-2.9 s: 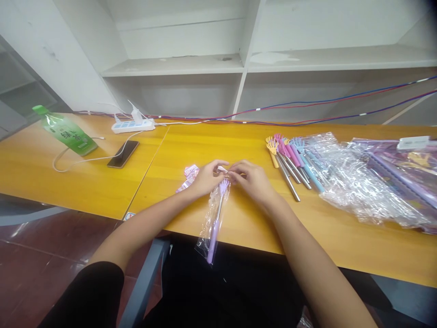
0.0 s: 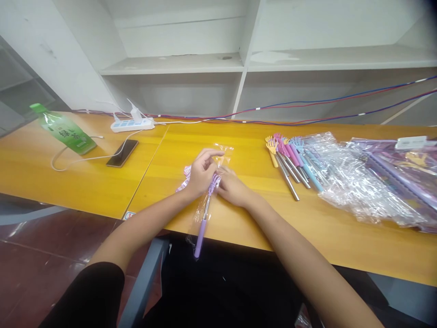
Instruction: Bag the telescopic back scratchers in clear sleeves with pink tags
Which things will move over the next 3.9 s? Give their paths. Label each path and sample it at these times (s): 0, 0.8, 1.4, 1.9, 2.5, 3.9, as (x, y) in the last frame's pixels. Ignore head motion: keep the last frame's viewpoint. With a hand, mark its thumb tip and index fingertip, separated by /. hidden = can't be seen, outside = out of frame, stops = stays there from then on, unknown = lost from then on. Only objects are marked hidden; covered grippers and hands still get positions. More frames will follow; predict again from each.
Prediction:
pink paper tag: hidden (224, 170) (240, 156) (232, 165) (231, 167) (227, 171)
left hand: (216, 164)/(224, 156) (216, 169)/(227, 160) (218, 168)/(228, 160) (220, 169)/(229, 160) stops
right hand: (211, 184)/(206, 180) (227, 171)/(226, 170) (243, 155)/(247, 151) (237, 161)/(232, 155) (236, 164)/(230, 158) (238, 168)/(225, 163)

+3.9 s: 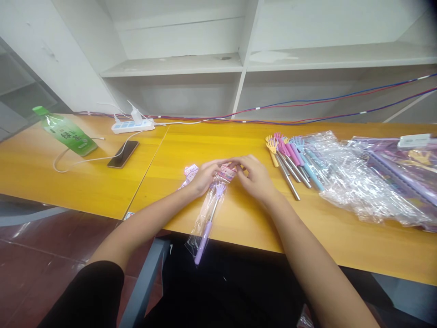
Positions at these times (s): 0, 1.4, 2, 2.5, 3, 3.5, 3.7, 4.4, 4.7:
left hand: (222, 171)/(231, 162) (230, 174)/(230, 162) (230, 170)/(230, 164) (229, 168)/(226, 163) (228, 168)/(216, 170) stops
right hand: (238, 168)/(225, 163) (235, 165)/(232, 166) (233, 166)/(231, 168) (234, 169)/(234, 173) (230, 172)/(229, 160) (228, 172)/(225, 162) (229, 173)/(225, 162) (233, 172)/(226, 161) (234, 173)/(226, 161)

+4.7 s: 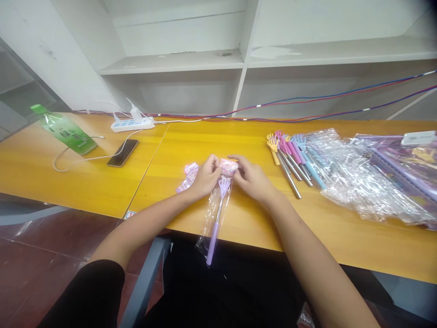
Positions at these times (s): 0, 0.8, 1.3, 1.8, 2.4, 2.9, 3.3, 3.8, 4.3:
purple back scratcher in clear sleeve: (216, 218) (218, 213) (220, 200) outside hidden hidden hidden hidden hidden
pink paper tag: (229, 168) (226, 164) (218, 156) outside hidden hidden hidden hidden hidden
telescopic back scratcher with yellow claw: (286, 171) (286, 171) (286, 171) (286, 171) (286, 171) (286, 171) (277, 149) (275, 159) (263, 185)
yellow handle grip: (275, 158) (275, 158) (275, 158) (275, 158) (275, 158) (272, 154) (269, 152) (267, 149) (245, 152)
left hand: (221, 168)/(216, 168) (219, 166)/(216, 164) (211, 158)/(208, 155) (220, 161)/(220, 158) (222, 171)/(227, 172) (224, 178)/(230, 182) (224, 179)/(230, 183) (225, 182)/(231, 186) (232, 174)/(231, 173)
right hand: (234, 172)/(226, 159) (239, 166)/(233, 159) (215, 202)/(227, 211) (431, 184)/outside (397, 108)/(384, 106) (272, 152)/(274, 152) (273, 156)/(280, 155) (267, 161)/(274, 162) (246, 161)/(249, 168)

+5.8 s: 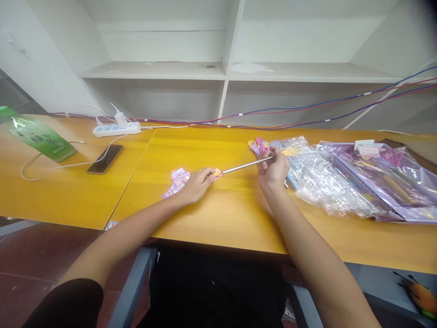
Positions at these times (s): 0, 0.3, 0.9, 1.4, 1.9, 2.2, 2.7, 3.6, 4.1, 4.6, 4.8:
telescopic back scratcher with yellow claw: (254, 163) (255, 163) (253, 164) (249, 163) (247, 162) (249, 164) (238, 164) (232, 166) (226, 169) stops
yellow handle grip: (215, 174) (215, 175) (213, 178) (210, 178) (210, 176) (210, 174) (204, 173) stops
left hand: (218, 174)/(216, 181) (218, 176)/(220, 177) (218, 179)/(221, 176) (216, 177)/(220, 177) (217, 176)/(219, 176) (216, 175)/(218, 174) (211, 172)/(213, 171) stops
right hand: (275, 145)/(272, 148) (277, 144)/(272, 149) (275, 141)/(270, 150) (272, 141)/(266, 151) (266, 143)/(263, 152) (290, 142)/(281, 147) (258, 147)/(261, 154) (249, 154)/(252, 160) (238, 160)/(243, 163) (233, 161)/(239, 165) (234, 161)/(239, 165)

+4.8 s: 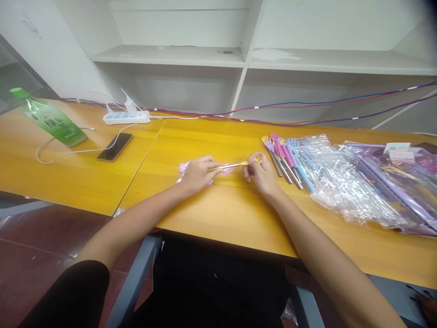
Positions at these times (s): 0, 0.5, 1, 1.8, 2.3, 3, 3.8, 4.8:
telescopic back scratcher with yellow claw: (238, 165) (232, 165) (228, 178) (273, 210) (266, 159) (223, 186) (228, 188) (258, 214)
yellow handle grip: (214, 169) hidden hidden (173, 186) hidden hidden hidden (158, 185)
left hand: (222, 169)/(225, 166) (218, 168)/(219, 167) (220, 179)/(225, 172) (174, 188)/(172, 190) (181, 145)/(176, 146) (208, 184)/(205, 185) (199, 181)/(199, 183) (158, 181)/(155, 185)
right hand: (246, 156)/(251, 161) (240, 161)/(243, 164) (229, 175)/(234, 178) (365, 230)/(379, 239) (357, 171)/(361, 183) (235, 186)/(236, 190) (249, 192)/(251, 198) (358, 232)/(365, 250)

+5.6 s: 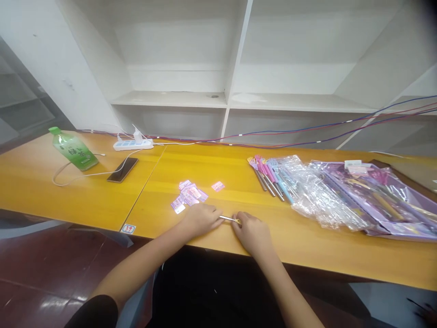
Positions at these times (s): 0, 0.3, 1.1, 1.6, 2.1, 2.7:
telescopic back scratcher with yellow claw: (229, 219) (228, 217) (246, 217) (243, 196) (219, 182) (222, 185)
left hand: (221, 218)/(213, 217) (223, 217)/(213, 218) (161, 198)/(157, 202) (159, 180)/(157, 185) (201, 187)/(202, 188) (205, 189)/(206, 188)
right hand: (236, 219)/(236, 221) (234, 219)/(234, 219) (327, 234)/(327, 236) (324, 208)/(334, 219) (229, 181)/(228, 182) (228, 184)/(229, 183)

